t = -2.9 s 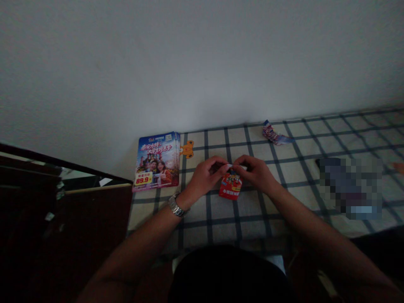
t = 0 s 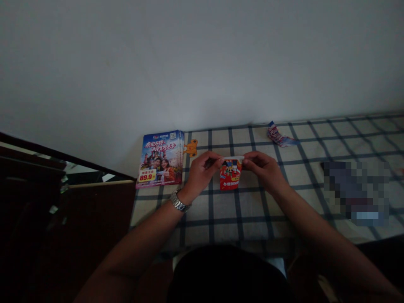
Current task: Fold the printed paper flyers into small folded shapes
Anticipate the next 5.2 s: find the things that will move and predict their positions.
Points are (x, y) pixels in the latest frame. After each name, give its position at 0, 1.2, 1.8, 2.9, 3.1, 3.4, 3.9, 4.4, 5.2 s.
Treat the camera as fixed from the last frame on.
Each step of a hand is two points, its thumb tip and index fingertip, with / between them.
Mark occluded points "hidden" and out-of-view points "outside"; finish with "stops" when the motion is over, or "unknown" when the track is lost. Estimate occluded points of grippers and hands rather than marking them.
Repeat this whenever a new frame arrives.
red and white printed paper flyer: (230, 173) (231, 175) (232, 175) (232, 176) (231, 175) (232, 175) (233, 182) (233, 187) (233, 183)
left hand: (224, 160)/(222, 162) (227, 160)/(225, 161) (226, 160)/(223, 161) (227, 162)/(224, 163) (227, 161)/(223, 162) (227, 161)/(222, 163) (226, 167)/(227, 167) (232, 172)/(230, 175) (231, 168)/(227, 171)
right hand: (243, 163)/(242, 160) (243, 160)/(244, 161) (241, 162)/(239, 163) (241, 161)/(238, 163) (240, 163)/(236, 165) (240, 164)/(237, 167) (237, 169)/(238, 177) (235, 173)/(235, 179) (235, 172)/(234, 179)

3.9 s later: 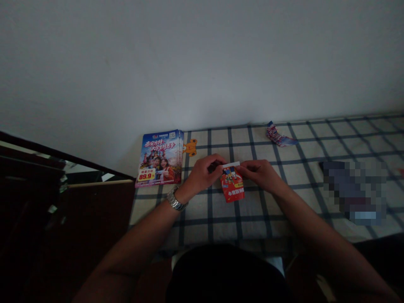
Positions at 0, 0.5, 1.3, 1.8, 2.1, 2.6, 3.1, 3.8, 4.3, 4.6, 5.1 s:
red and white printed paper flyer: (232, 182) (232, 186) (232, 182) (231, 177) (230, 176) (230, 171) (229, 174) stops
left hand: (226, 167)/(226, 167) (231, 171)/(229, 174) (230, 168)/(226, 171) (228, 164)/(225, 166) (227, 162)/(225, 165) (224, 159)/(222, 161) (225, 162)/(222, 165) (227, 163)/(225, 166) (224, 161)/(223, 163) (225, 165)/(224, 168) (228, 165)/(226, 167)
right hand: (236, 169)/(237, 177) (234, 172)/(234, 178) (234, 171)/(233, 178) (235, 171)/(232, 176) (234, 170)/(232, 174) (238, 165)/(234, 170) (237, 169)/(235, 175) (236, 171)/(235, 178) (238, 166)/(238, 174) (237, 169)/(237, 176) (239, 165)/(236, 169)

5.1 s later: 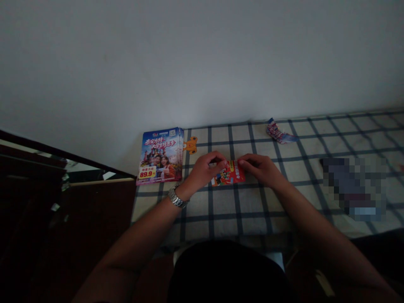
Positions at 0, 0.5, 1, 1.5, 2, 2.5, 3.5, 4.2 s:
red and white printed paper flyer: (228, 173) (229, 178) (229, 181) (229, 178) (233, 167) (234, 166) stops
left hand: (228, 162)/(226, 165) (233, 169)/(231, 171) (233, 170)/(231, 173) (232, 167)/(230, 171) (225, 163)/(227, 158) (228, 173)/(235, 166) (231, 176)/(236, 164) (233, 173)/(234, 166)
right hand: (239, 162)/(236, 166) (238, 166)/(237, 169) (235, 168)/(234, 170) (237, 164)/(234, 168) (242, 155)/(241, 158) (243, 156)/(240, 155) (238, 163)/(232, 157) (238, 162)/(233, 156)

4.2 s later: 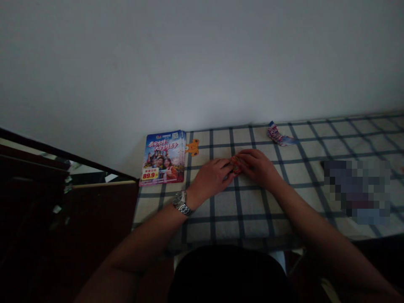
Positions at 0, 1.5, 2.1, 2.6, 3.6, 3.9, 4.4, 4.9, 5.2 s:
red and white printed paper flyer: (235, 165) (231, 159) (228, 158) (227, 159) (227, 160) (227, 159) (229, 159) (234, 160) (234, 160)
left hand: (235, 175)/(235, 168) (223, 165)/(234, 161) (224, 167)/(229, 163) (230, 175)/(232, 167) (230, 174)/(232, 167) (231, 172)/(232, 167) (230, 174)/(231, 170) (234, 181)/(238, 174) (235, 182)/(237, 176)
right hand: (239, 164)/(234, 158) (236, 170)/(229, 159) (236, 171)/(230, 164) (237, 171)/(232, 163) (242, 178)/(237, 169) (244, 179)/(239, 171) (244, 169)/(241, 168) (246, 163)/(245, 158) (244, 162)/(244, 157)

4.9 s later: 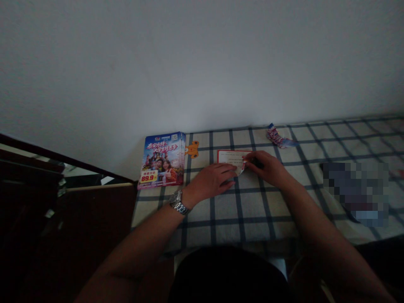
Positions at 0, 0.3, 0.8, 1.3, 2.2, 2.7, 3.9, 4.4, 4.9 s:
left hand: (234, 183)/(238, 176) (235, 184)/(238, 178) (235, 185)/(238, 179) (235, 186)/(242, 175) (232, 182)/(239, 171) (232, 182)/(238, 171) (229, 183)/(235, 175) (221, 175)/(226, 159) (228, 173)/(230, 163)
right hand: (247, 165)/(245, 160) (244, 164)/(244, 159) (242, 164)/(240, 162) (241, 163)/(240, 162) (240, 170)/(233, 164) stops

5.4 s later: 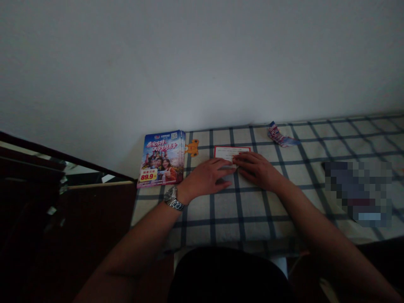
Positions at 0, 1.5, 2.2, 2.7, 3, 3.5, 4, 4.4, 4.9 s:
left hand: (231, 183)/(237, 171) (230, 183)/(235, 174) (232, 186)/(238, 176) (233, 187)/(239, 175) (233, 189)/(239, 177) stops
right hand: (241, 172)/(231, 162) (241, 171)/(232, 162) (242, 170)/(234, 166) (240, 167)/(234, 164) (241, 168)/(239, 167) (241, 168)/(240, 168) (242, 169)/(240, 168) (241, 172)/(239, 170) (240, 173)/(241, 173)

